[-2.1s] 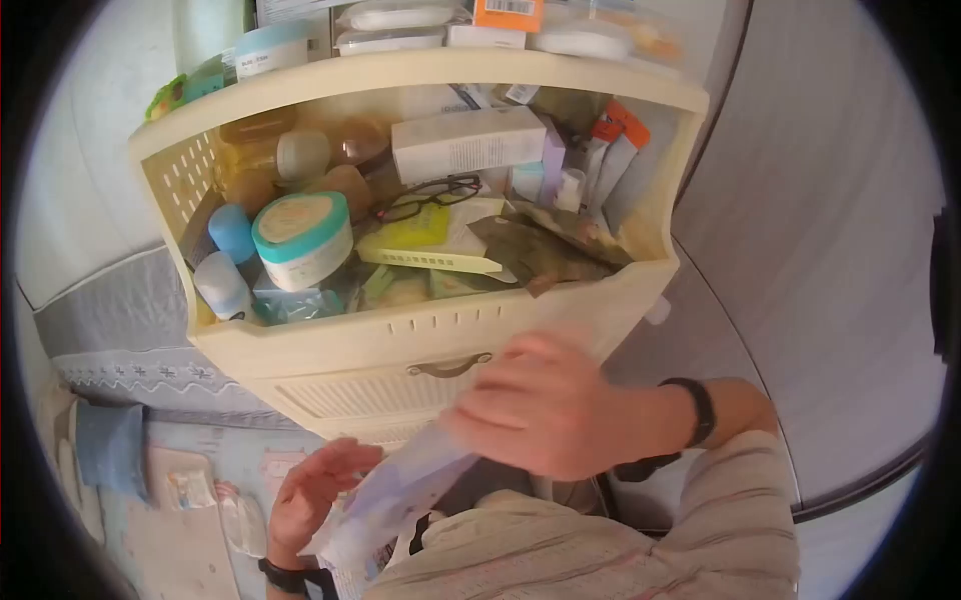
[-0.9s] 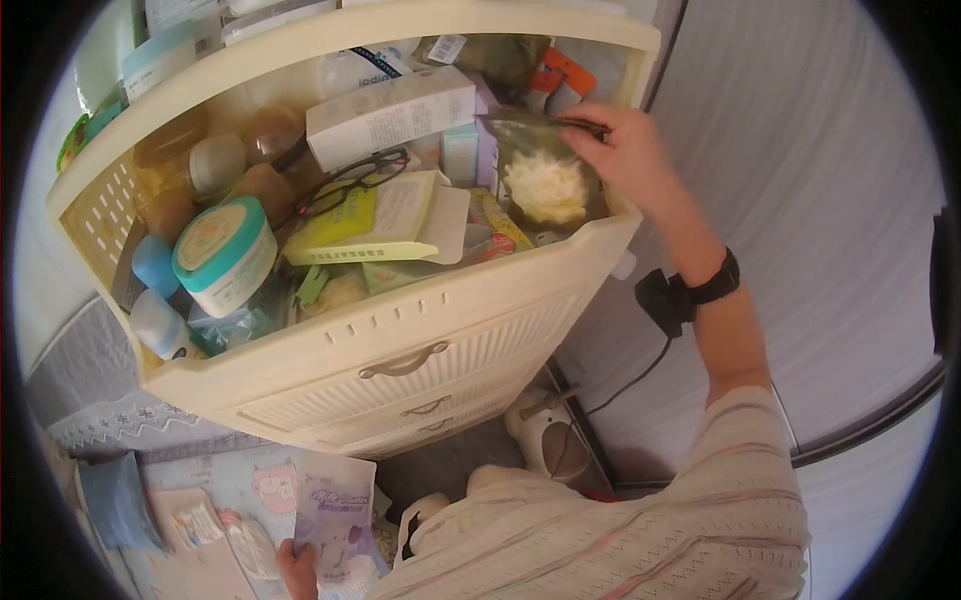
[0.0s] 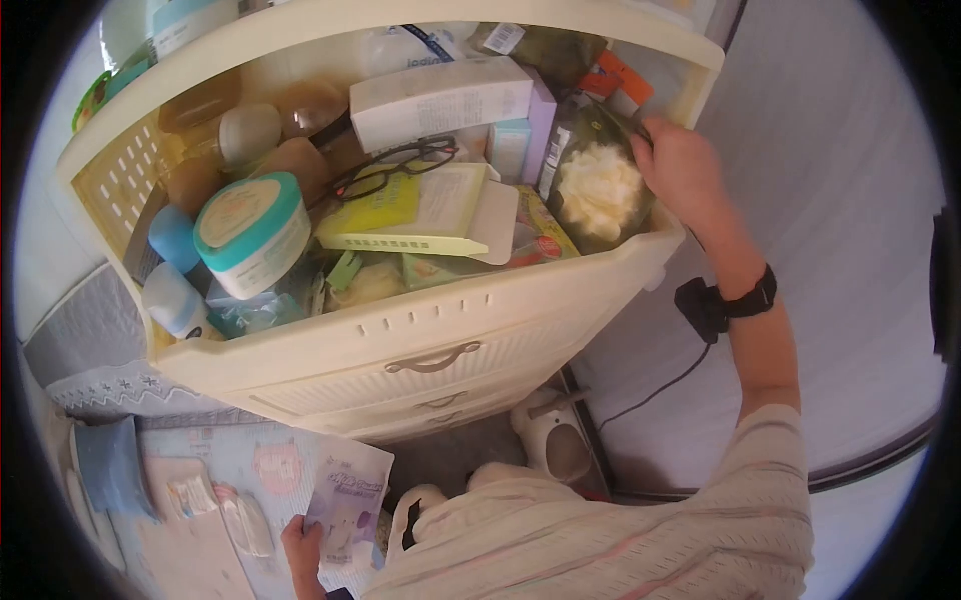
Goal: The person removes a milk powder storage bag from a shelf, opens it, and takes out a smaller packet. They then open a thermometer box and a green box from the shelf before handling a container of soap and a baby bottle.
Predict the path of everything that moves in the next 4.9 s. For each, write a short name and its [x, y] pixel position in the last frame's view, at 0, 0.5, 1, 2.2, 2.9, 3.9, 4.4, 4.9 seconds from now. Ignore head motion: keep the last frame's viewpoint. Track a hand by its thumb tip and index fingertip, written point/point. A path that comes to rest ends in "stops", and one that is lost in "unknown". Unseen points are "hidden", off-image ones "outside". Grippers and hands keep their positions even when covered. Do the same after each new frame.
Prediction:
dark green pouch with white flower print: [598, 180] [594, 130] stops
black-framed eyeglasses: [393, 168] [393, 168] [375, 176] [407, 178] [378, 123] [268, 178] [276, 160] [276, 160]
right hand: [636, 143]/[651, 139] [490, 264]/[465, 212] [411, 196]/[388, 159] [416, 175]/[393, 172] [366, 135]/[343, 124] [355, 188]/[352, 156] [384, 215]/[372, 186] [401, 205]/[385, 186]

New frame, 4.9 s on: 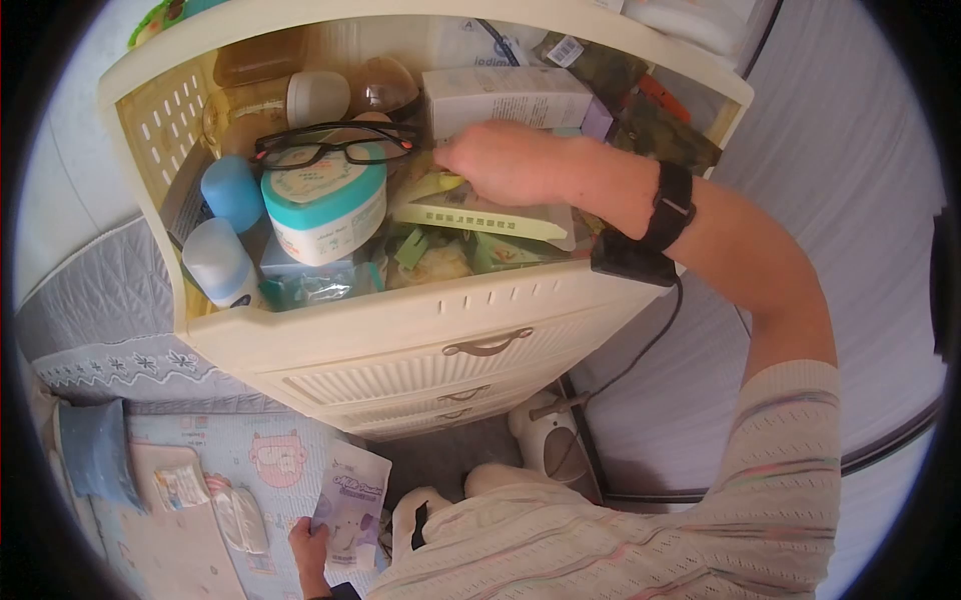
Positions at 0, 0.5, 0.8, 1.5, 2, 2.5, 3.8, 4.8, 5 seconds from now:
large lavender milk powder storage bag: [351, 504] [352, 501] [350, 501] [353, 501] [348, 494] [378, 476] [492, 397] [541, 363] [558, 318]
flat yellow-green sachet: [432, 177] [465, 147] [449, 181] [478, 148] [513, 206] [532, 198] stops
flat light green box: [485, 214] [485, 214] [463, 203] [494, 163] [518, 223] [540, 217] stops
left hand: [322, 531]/[321, 530] [320, 526]/[320, 526] [320, 526]/[320, 526] [323, 526]/[322, 528] [318, 519]/[317, 520] [312, 514]/[307, 510] [382, 424]/[380, 377] [398, 417]/[390, 367] [445, 424]/[411, 333]
right hand: [474, 192]/[458, 171] [522, 159]/[500, 147] [492, 237]/[488, 190] [543, 175]/[506, 153] [564, 251]/[530, 194] [506, 417]/[452, 349] [571, 377]/[558, 342] [673, 261]/[675, 250] [666, 185]/[666, 176]

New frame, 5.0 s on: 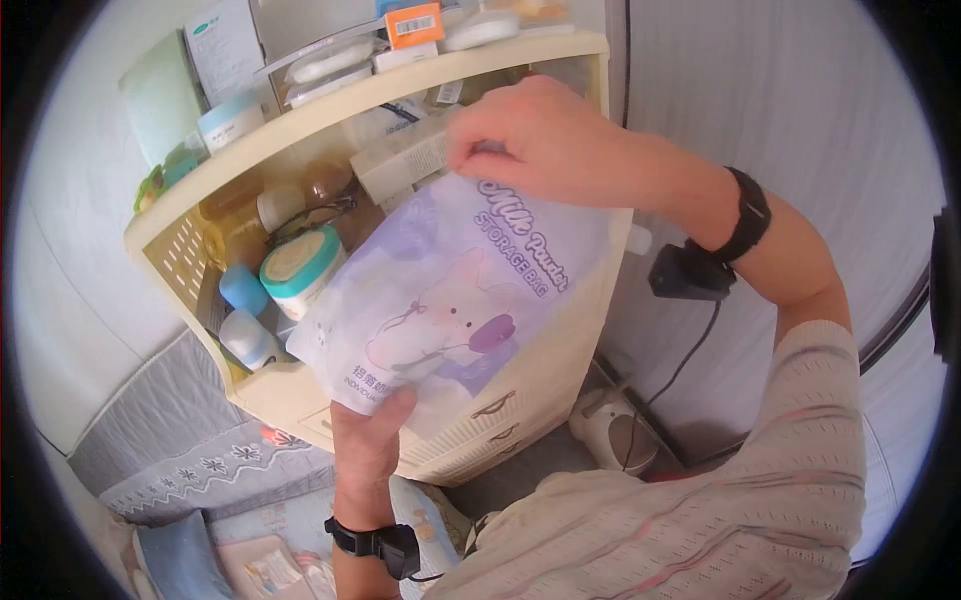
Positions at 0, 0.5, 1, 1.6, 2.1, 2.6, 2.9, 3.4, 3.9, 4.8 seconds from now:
large lavender milk powder storage bag: [447, 288] [441, 270] [541, 276] [498, 219] [488, 222] [495, 311] [479, 335] [467, 360] [483, 354] [478, 375]
left hand: [408, 392]/[377, 340] [388, 356]/[368, 323] [493, 370]/[504, 325] [433, 351]/[473, 308] [453, 361]/[463, 347] [493, 385]/[490, 352] [477, 407]/[474, 378] [464, 426]/[464, 401] unknown
right hand: [472, 166]/[471, 161] [454, 146]/[456, 145] [591, 195]/[548, 225] [542, 177]/[516, 173] [543, 189]/[518, 176] [561, 330]/[537, 303] [540, 353]/[517, 324] [523, 391]/[495, 356] [535, 385]/[509, 344] [526, 396]/[498, 370]

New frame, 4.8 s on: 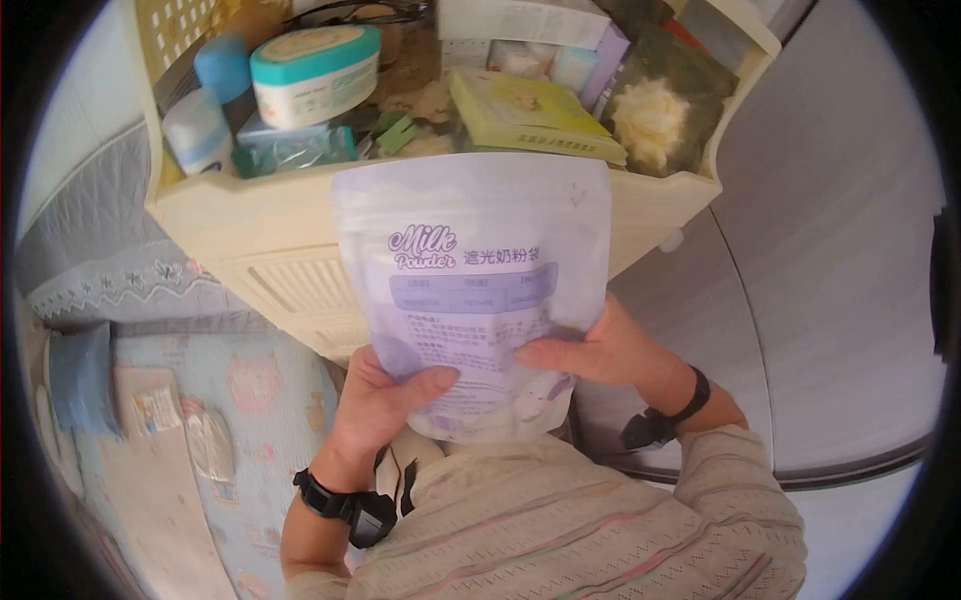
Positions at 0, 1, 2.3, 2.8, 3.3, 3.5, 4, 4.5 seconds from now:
large lavender milk powder storage bag: [475, 297] [178, 538] [188, 550] [191, 543] [208, 523] [217, 520] [244, 518] [246, 511]
left hand: [449, 376]/[453, 336] [185, 562]/[187, 545] [176, 563]/[182, 544] [201, 555]/[183, 532] [225, 545]/[202, 527] [228, 545]/[203, 527] [245, 530]/[245, 525] [247, 515]/[249, 515]
right hand: [524, 355]/[506, 304] [197, 555]/[188, 540] [208, 543]/[192, 546] [212, 556]/[187, 526] [210, 531]/[198, 493] [227, 514]/[201, 486] [246, 508]/[222, 505] [242, 507]/[238, 509]

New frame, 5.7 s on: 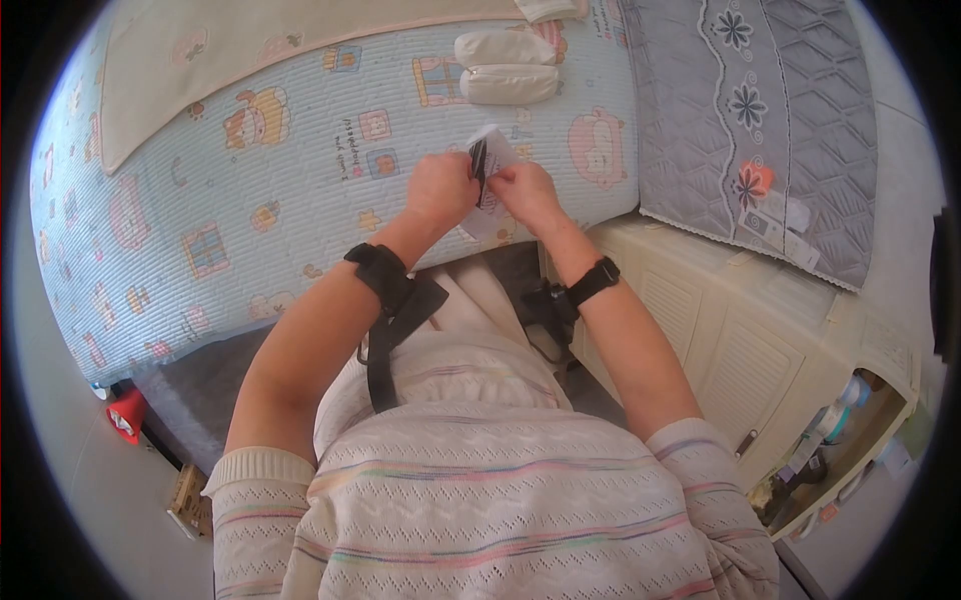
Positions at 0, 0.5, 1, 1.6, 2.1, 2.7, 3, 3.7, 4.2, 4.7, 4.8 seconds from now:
large lavender milk powder storage bag: [485, 177] [484, 176] [481, 181] [489, 191] [505, 187] [515, 186] [517, 189] [525, 189] [497, 179] [425, 175] [406, 166]
small purple and silver packet: hidden hidden hidden [514, 188] [565, 186] [602, 196] [604, 201] [626, 209] [638, 224] [600, 217] [568, 219]
left hand: [472, 181]/[464, 179] [470, 186]/[464, 185] [470, 192]/[465, 189] [481, 192]/[476, 190] [508, 197]/[503, 194] [517, 200]/[511, 194] [518, 200]/[511, 195] [529, 201]/[518, 200] [495, 179]/[491, 170] [372, 150]/[377, 136] [429, 158]/[430, 135]
right hand: [488, 182]/[493, 185] [486, 186]/[488, 185] [488, 190]/[492, 189] [537, 194]/[538, 187] [591, 191]/[588, 192] [655, 211]/[645, 207] [657, 218]/[648, 210] [669, 229]/[674, 219] [676, 246]/[685, 235] [644, 236]/[644, 226] [610, 237]/[612, 226]

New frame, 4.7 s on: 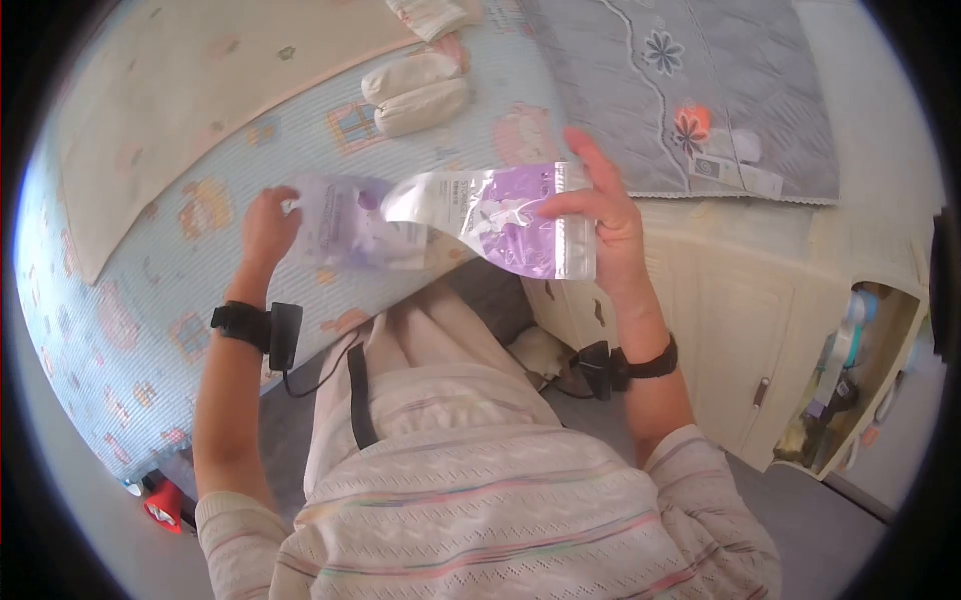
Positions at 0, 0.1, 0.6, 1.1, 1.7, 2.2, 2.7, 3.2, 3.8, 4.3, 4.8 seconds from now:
large lavender milk powder storage bag: [353, 222] [307, 204] stops
small purple and silver packet: [493, 217] [457, 230] [340, 314] [363, 286] [373, 264] [390, 236] [395, 231] [395, 218] [392, 219] [371, 211] [254, 226]
left hand: [299, 212]/[302, 198] [338, 208]/[337, 187] [337, 302]/[338, 292] [315, 317]/[323, 305] [312, 294]/[321, 281] [290, 262]/[319, 250] [333, 263]/[356, 255] [330, 250]/[349, 241] [327, 256]/[348, 246] [307, 243]/[334, 225] [238, 222]/[248, 214]
right hand: [546, 222]/[540, 212] [508, 234]/[501, 224] [381, 260]/[376, 256] [416, 239]/[420, 246] [451, 221]/[443, 229] [471, 205]/[465, 219] [474, 205]/[464, 214] [476, 192]/[467, 200] [477, 189]/[465, 197] [455, 180]/[442, 184] [355, 189]/[350, 201]

